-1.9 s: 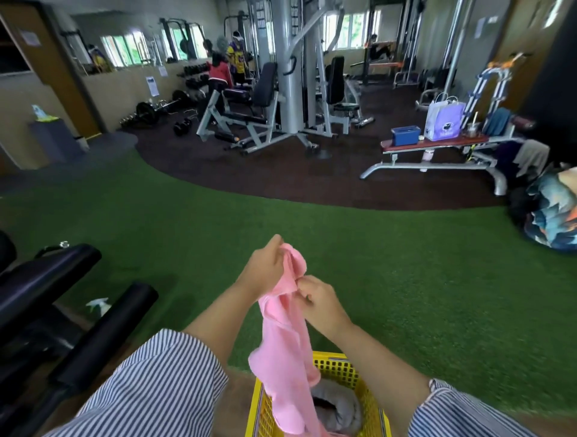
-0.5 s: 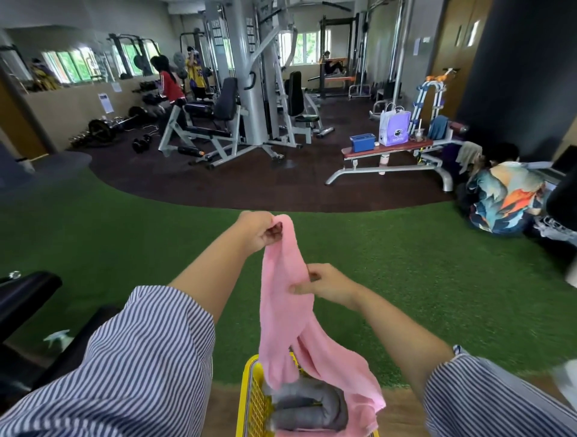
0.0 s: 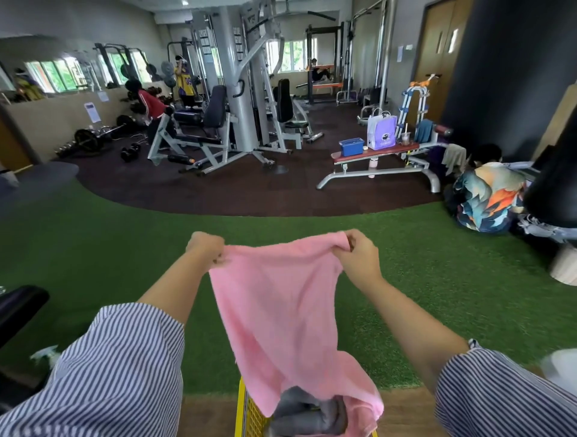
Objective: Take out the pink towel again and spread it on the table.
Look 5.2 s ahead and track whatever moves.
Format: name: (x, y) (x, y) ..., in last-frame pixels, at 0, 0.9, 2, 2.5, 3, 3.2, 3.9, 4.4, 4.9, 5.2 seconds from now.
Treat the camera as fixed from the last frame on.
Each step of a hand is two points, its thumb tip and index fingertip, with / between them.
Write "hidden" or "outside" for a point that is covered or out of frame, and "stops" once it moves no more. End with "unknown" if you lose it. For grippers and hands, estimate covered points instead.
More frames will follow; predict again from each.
pink towel: (287, 315) (320, 322) (342, 286) (476, 304) (545, 305) (533, 273) outside outside outside outside
left hand: (215, 253)/(217, 249) (266, 210)/(270, 209) (303, 166)/(312, 171) (450, 207)/(456, 216) (508, 219)/(517, 231) (505, 200)/(511, 208) (548, 133)/(552, 140) outside/(573, 263) (576, 280)/(574, 285) (568, 267)/(557, 271)
right hand: (336, 249)/(338, 247) (323, 233)/(335, 247) (394, 247)/(398, 260) outside outside outside outside outside outside outside

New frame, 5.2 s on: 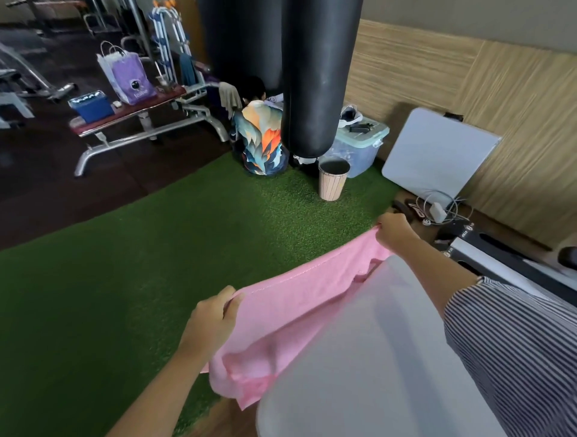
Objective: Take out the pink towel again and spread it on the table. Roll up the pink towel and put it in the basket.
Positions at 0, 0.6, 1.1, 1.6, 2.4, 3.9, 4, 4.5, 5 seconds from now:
pink towel: (288, 311) (310, 294) (338, 321) (369, 368) outside outside outside outside outside
left hand: (239, 295)/(224, 313) (294, 282)/(273, 297) outside outside unknown
right hand: (388, 231)/(383, 234) (424, 211)/(424, 214) (504, 337)/(503, 331) outside outside outside outside outside outside

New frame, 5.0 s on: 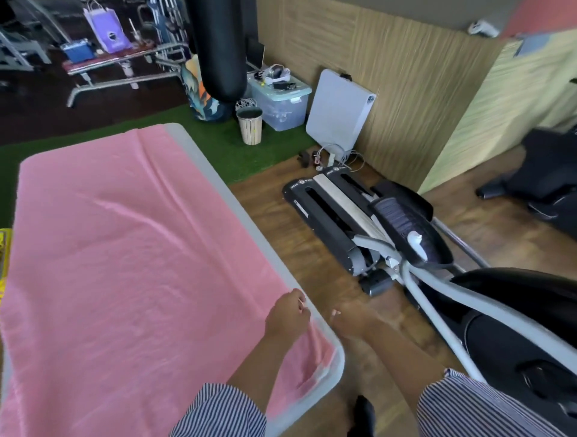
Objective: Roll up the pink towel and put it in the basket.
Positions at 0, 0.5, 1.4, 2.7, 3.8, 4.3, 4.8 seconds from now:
pink towel: (144, 279) (144, 279) (144, 279) (144, 256) (153, 268) (152, 264) (161, 255)
left hand: (302, 310)/(304, 305) (333, 243)/(327, 236) (238, 182)/(230, 181) (202, 159)/(201, 162) (220, 195)/(221, 199) (285, 269)/(282, 270) (288, 276)/(287, 274)
right hand: (335, 316)/(333, 316) (364, 241)/(366, 244) (270, 149)/(263, 153) (181, 124)/(178, 121) (188, 157)/(188, 158) (244, 224)/(244, 224) (247, 231)/(248, 229)

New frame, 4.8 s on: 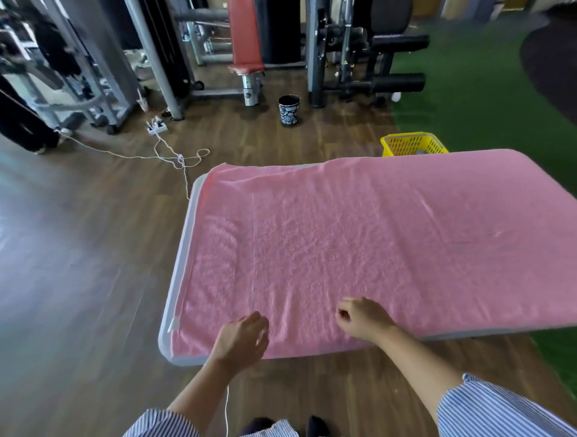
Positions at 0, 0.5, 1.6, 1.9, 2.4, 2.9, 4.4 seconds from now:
pink towel: (370, 248) (357, 251) (357, 251) (365, 269) (358, 258) stops
left hand: (261, 339)/(263, 337) (185, 289)/(192, 278) (183, 190)/(195, 186) (204, 165)/(221, 164) (203, 168)/(208, 171) (198, 176)/(203, 178) (197, 165)/(209, 173)
right hand: (339, 313)/(343, 318) (236, 278)/(242, 265) (204, 259)/(211, 253) (201, 245)/(207, 242) (193, 239)/(204, 244) (171, 279)/(185, 280) (168, 341)/(173, 333)

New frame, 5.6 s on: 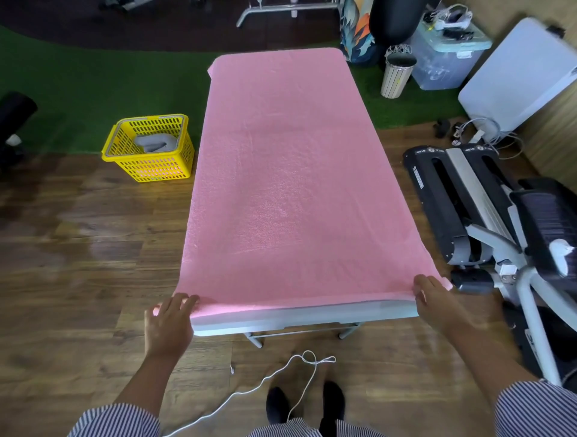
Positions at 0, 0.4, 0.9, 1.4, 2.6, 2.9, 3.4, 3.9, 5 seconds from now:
left hand: (174, 321)/(190, 304) (198, 317)/(204, 308) (181, 322)/(200, 307) (196, 311)/(201, 302) (200, 304)/(208, 294) (187, 314)/(206, 294) (198, 307)/(210, 289) (193, 306)/(210, 290) (210, 292)/(211, 291)
right hand: (425, 296)/(418, 291) (425, 306)/(417, 293) (423, 296)/(425, 302) (432, 315)/(423, 304) (427, 306)/(417, 294) (421, 294)/(421, 297) (422, 307)/(409, 287) (428, 308)/(418, 293) (421, 300)/(406, 285)

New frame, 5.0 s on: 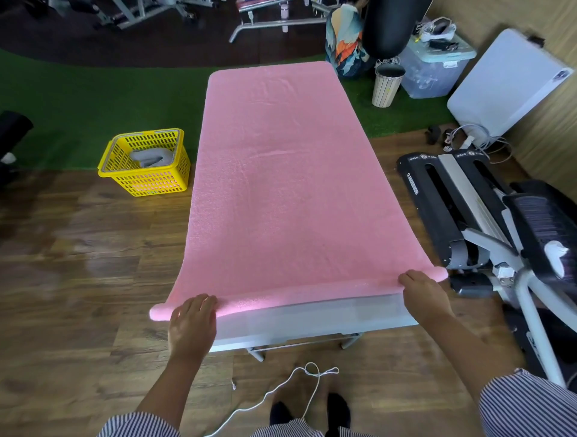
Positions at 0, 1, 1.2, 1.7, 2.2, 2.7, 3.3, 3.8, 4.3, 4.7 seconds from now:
pink towel: (285, 189) (286, 191) (285, 192) (285, 192) (285, 196) (286, 194) (286, 196) (287, 197) (288, 198) (288, 203)
left hand: (211, 307)/(212, 306) (201, 325)/(209, 303) (199, 324)/(209, 302) (199, 317)/(209, 298) (205, 310)/(208, 309) (206, 322)/(213, 301) (200, 316)/(207, 300) (198, 324)/(206, 309) (197, 321)/(200, 303) (197, 319)/(199, 313)
right hand: (422, 308)/(406, 293) (415, 307)/(406, 297) (410, 298)/(404, 294) (415, 301)/(405, 292) (403, 295)/(404, 297) (412, 297)/(396, 283) (411, 296)/(402, 288) (409, 297)/(400, 288) (407, 292)/(399, 284) (397, 291)/(398, 288)

